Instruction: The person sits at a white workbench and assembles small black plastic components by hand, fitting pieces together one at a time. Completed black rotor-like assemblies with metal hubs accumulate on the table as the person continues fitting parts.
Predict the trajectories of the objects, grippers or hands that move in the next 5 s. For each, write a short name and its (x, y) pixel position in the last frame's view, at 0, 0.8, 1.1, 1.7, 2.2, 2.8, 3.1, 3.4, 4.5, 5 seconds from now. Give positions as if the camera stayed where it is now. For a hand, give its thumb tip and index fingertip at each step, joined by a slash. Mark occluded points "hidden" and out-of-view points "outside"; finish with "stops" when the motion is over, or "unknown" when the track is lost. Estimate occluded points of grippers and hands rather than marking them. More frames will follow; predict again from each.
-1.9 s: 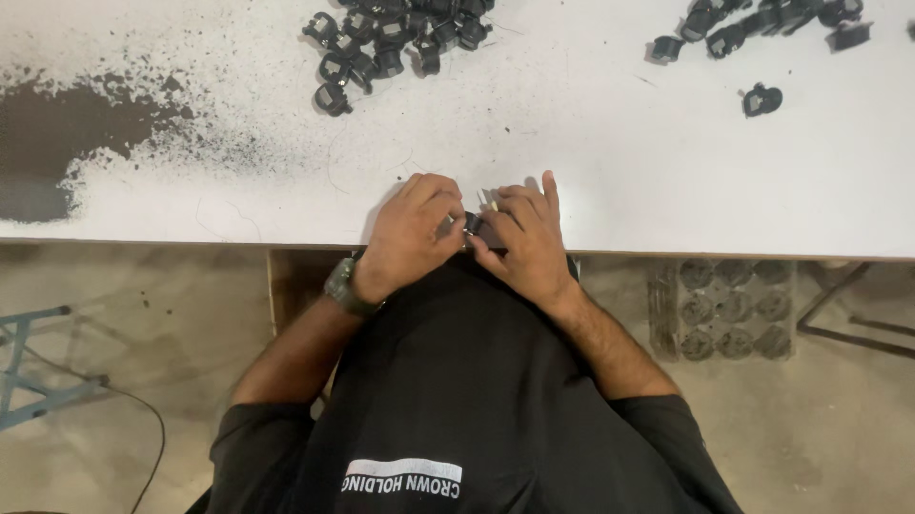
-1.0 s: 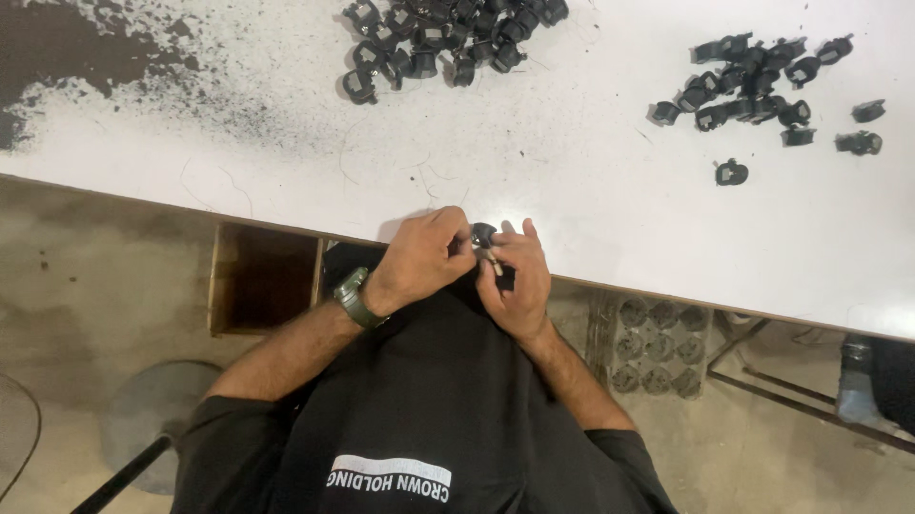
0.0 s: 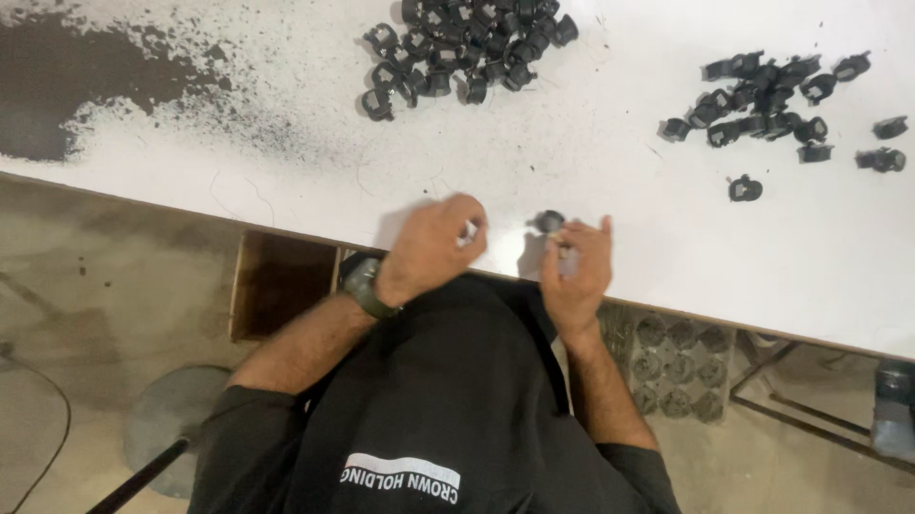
small craft knife: (559, 244) (499, 202) (557, 215) (522, 230) (517, 236) (501, 278) (499, 281) (496, 283) (499, 269) (507, 231)
black plastic bobbin: (549, 223) (716, 176) stops
black plastic bobbin: hidden (476, 213) (529, 223) (503, 243) (496, 246) (491, 247) stops
left hand: (490, 224)/(484, 221) (478, 218)/(474, 202) (474, 254)/(491, 206) (485, 246)/(500, 233) (482, 249)/(493, 239) (475, 258)/(477, 249) (473, 260)/(472, 256) (480, 263)/(476, 260) (461, 245)/(462, 235) (460, 247)/(460, 245)
right hand: (555, 237)/(562, 231) (484, 245)/(494, 212) (522, 239)/(544, 227) (495, 257)/(512, 242) (489, 263)/(509, 249) (493, 276)/(502, 264) (491, 274)/(498, 263) (487, 274)/(495, 265) (498, 271)/(493, 268) (478, 260)/(496, 238)

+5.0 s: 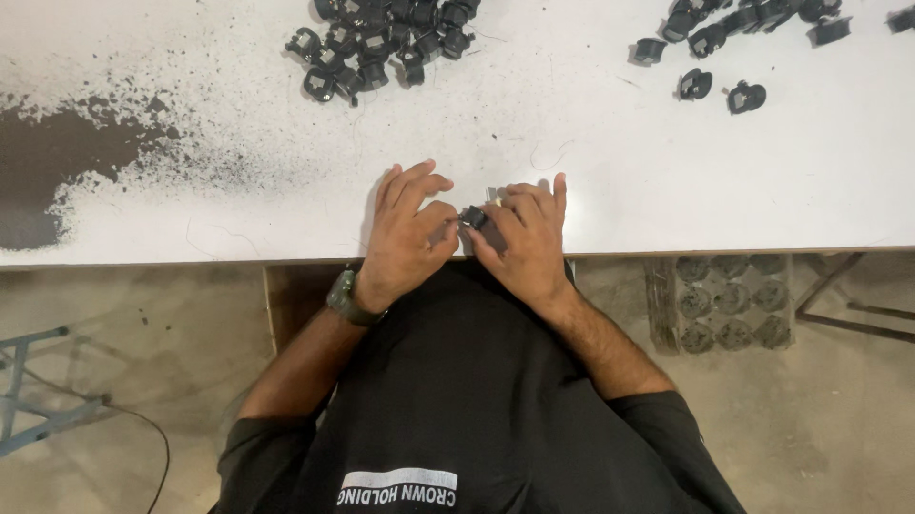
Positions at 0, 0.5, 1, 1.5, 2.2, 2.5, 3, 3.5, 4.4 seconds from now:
small craft knife: (495, 197) (489, 200) (495, 253) (498, 252) (504, 193) (503, 194) (502, 204) (514, 220) (493, 251)
black plastic bobbin: (473, 217) (469, 223) (476, 224) (485, 223) (620, 107) stops
black plastic bobbin: hidden hidden hidden hidden (443, 170) (477, 214) stops
left hand: (449, 225)/(448, 223) (455, 221)/(452, 216) (460, 231)/(452, 231) (474, 231)/(467, 231) (469, 163)/(438, 161) (469, 230)/(455, 214) (462, 233)/(467, 218) (466, 238)/(455, 226) (469, 235)/(464, 237)
right hand: (473, 234)/(484, 207) (470, 240)/(477, 212) (486, 247)/(490, 236) (489, 246)/(489, 237) (497, 229)/(495, 204) (483, 234)/(492, 202) (482, 240)/(490, 216) (501, 239)/(499, 226) (486, 244)/(487, 233)

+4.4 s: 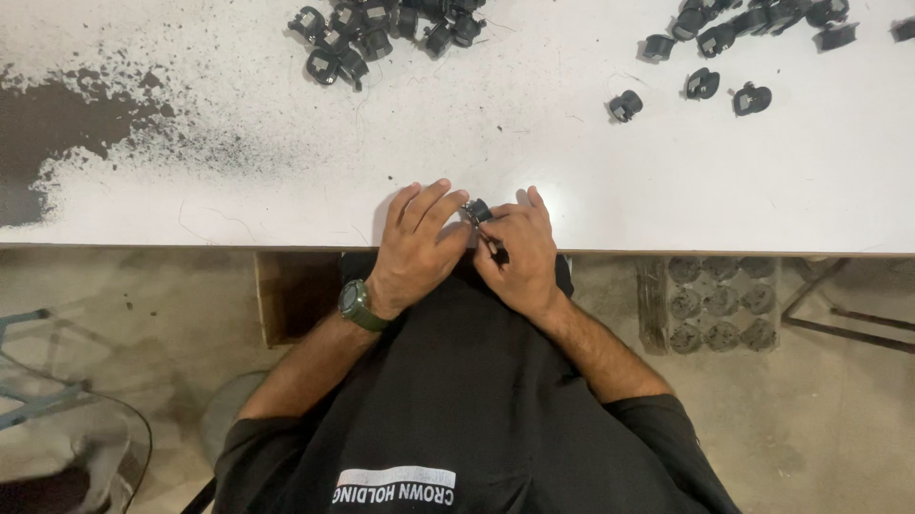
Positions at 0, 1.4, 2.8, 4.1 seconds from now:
small craft knife: (490, 246) (506, 191) (496, 251) (557, 179)
black plastic bobbin: (476, 213) (471, 207) (473, 218) (643, 96)
left hand: (467, 229)/(462, 230) (446, 220)/(449, 179) (452, 223)/(444, 223) (329, 33)/(299, 41)
right hand: (483, 238)/(486, 227) (495, 226)/(492, 207) (482, 243)/(487, 233) (560, 185)/(567, 174)

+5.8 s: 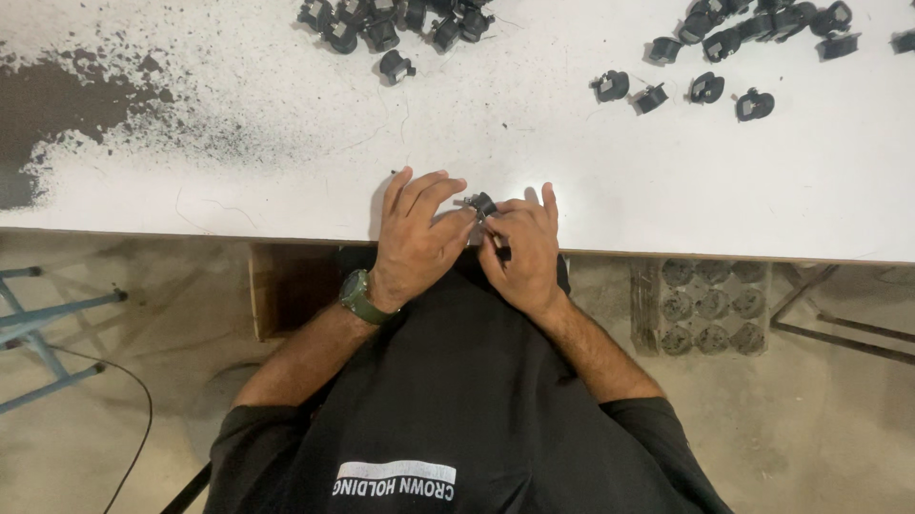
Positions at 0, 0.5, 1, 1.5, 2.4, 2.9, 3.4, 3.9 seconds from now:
small craft knife: (495, 240) (491, 244) (493, 251) (496, 239) (497, 191) (495, 193) (493, 252) (559, 185)
black plastic bobbin: (480, 206) (478, 210) (475, 209) (476, 204) (468, 208) (470, 216) (479, 218) (540, 156)
left hand: (468, 223)/(469, 216) (469, 227)/(468, 224) (462, 223)/(462, 219) (459, 219)/(461, 211) (446, 225)/(449, 213) (451, 222)/(440, 220) (461, 229)/(455, 226) (429, 140)/(414, 128)
right hand: (487, 232)/(490, 223) (481, 238)/(486, 229) (483, 243)/(484, 240) (488, 233)/(485, 225) (471, 229)/(481, 205) (480, 234)/(487, 211) (485, 242)/(487, 235) (551, 191)/(559, 180)

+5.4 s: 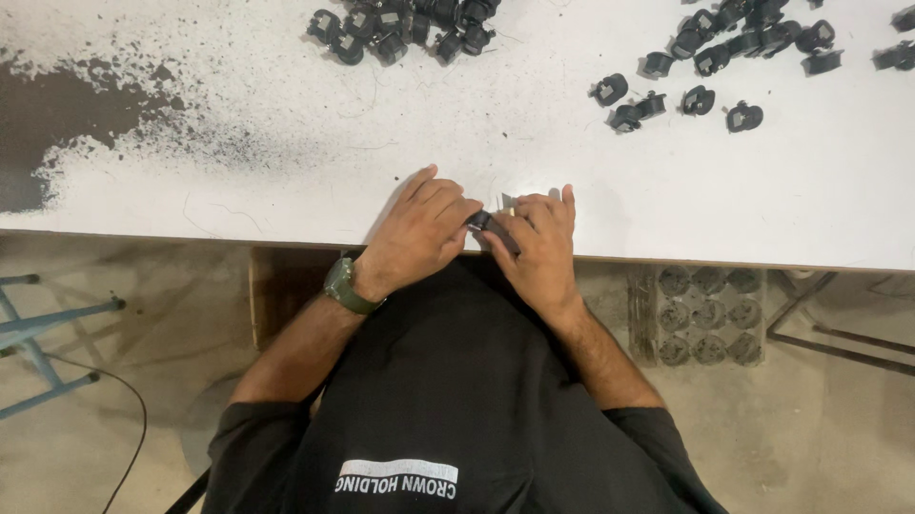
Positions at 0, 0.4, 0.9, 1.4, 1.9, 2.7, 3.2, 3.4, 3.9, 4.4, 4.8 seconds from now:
small craft knife: (510, 204) (509, 241) (499, 198) (502, 200) (496, 241) (486, 249) (487, 251) (485, 261) (490, 233) (496, 192) (485, 196)
left hand: (464, 231)/(476, 206) (462, 225)/(476, 202) (471, 238)/(455, 237) (453, 243)/(439, 229) (459, 238)/(455, 231) (459, 237)/(458, 233) (454, 233)/(453, 225) (455, 233)/(457, 226) (445, 220)/(441, 210) (448, 217)/(447, 213) (457, 225)/(456, 219)
right hand: (488, 236)/(493, 218) (494, 263)/(500, 254) (474, 241)/(487, 210) (478, 239)/(490, 215) (493, 244)/(501, 235) (478, 246)/(480, 235) (480, 247)/(482, 241) (477, 250)/(481, 248) (491, 239)/(483, 235) (468, 231)/(482, 205) (467, 238)/(476, 207)

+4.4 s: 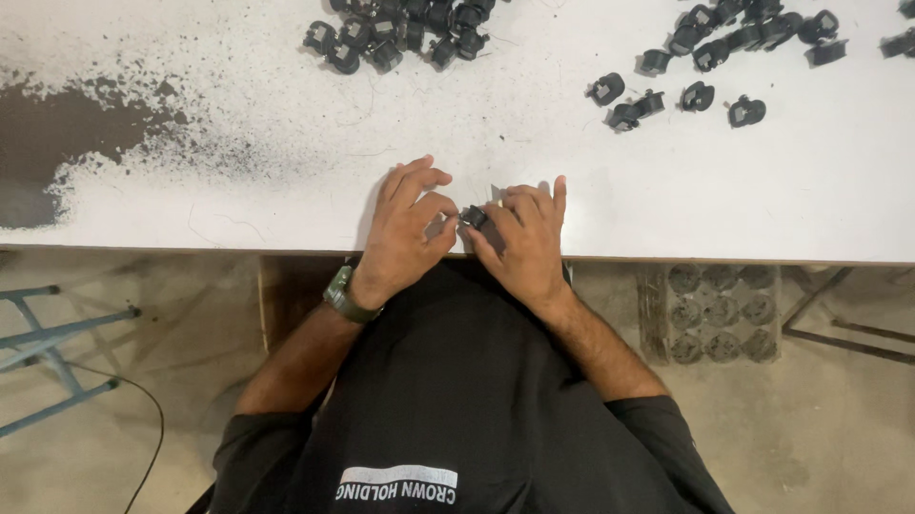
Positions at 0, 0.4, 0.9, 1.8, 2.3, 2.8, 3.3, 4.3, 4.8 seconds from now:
small craft knife: (497, 196) (487, 199) (491, 201) (493, 256) (495, 258) (548, 195) (547, 191) (514, 178) (561, 33)
black plastic bobbin: (473, 217) (470, 223) (470, 225) (480, 226) (479, 229) (610, 125) (610, 125) (610, 125) hidden
black plastic bobbin: (440, 53) (440, 53) (440, 53) (440, 53) (440, 53) (440, 53) (448, 95) (461, 192) (454, 188)
left hand: (451, 221)/(449, 217) (459, 229)/(458, 223) (452, 230)/(445, 225) (464, 238)/(456, 231) (464, 237)/(456, 234) (476, 58)/(438, 7) (487, 130)/(459, 93) (450, 200)/(468, 170) (441, 200)/(456, 180)
right hand: (471, 235)/(484, 208) (470, 242)/(478, 211) (474, 242)/(480, 214) (487, 250)/(489, 241) (487, 253)/(485, 246) (549, 198)/(558, 183) (547, 194)/(550, 181) (513, 208)/(506, 191) (547, 61)/(543, 16)

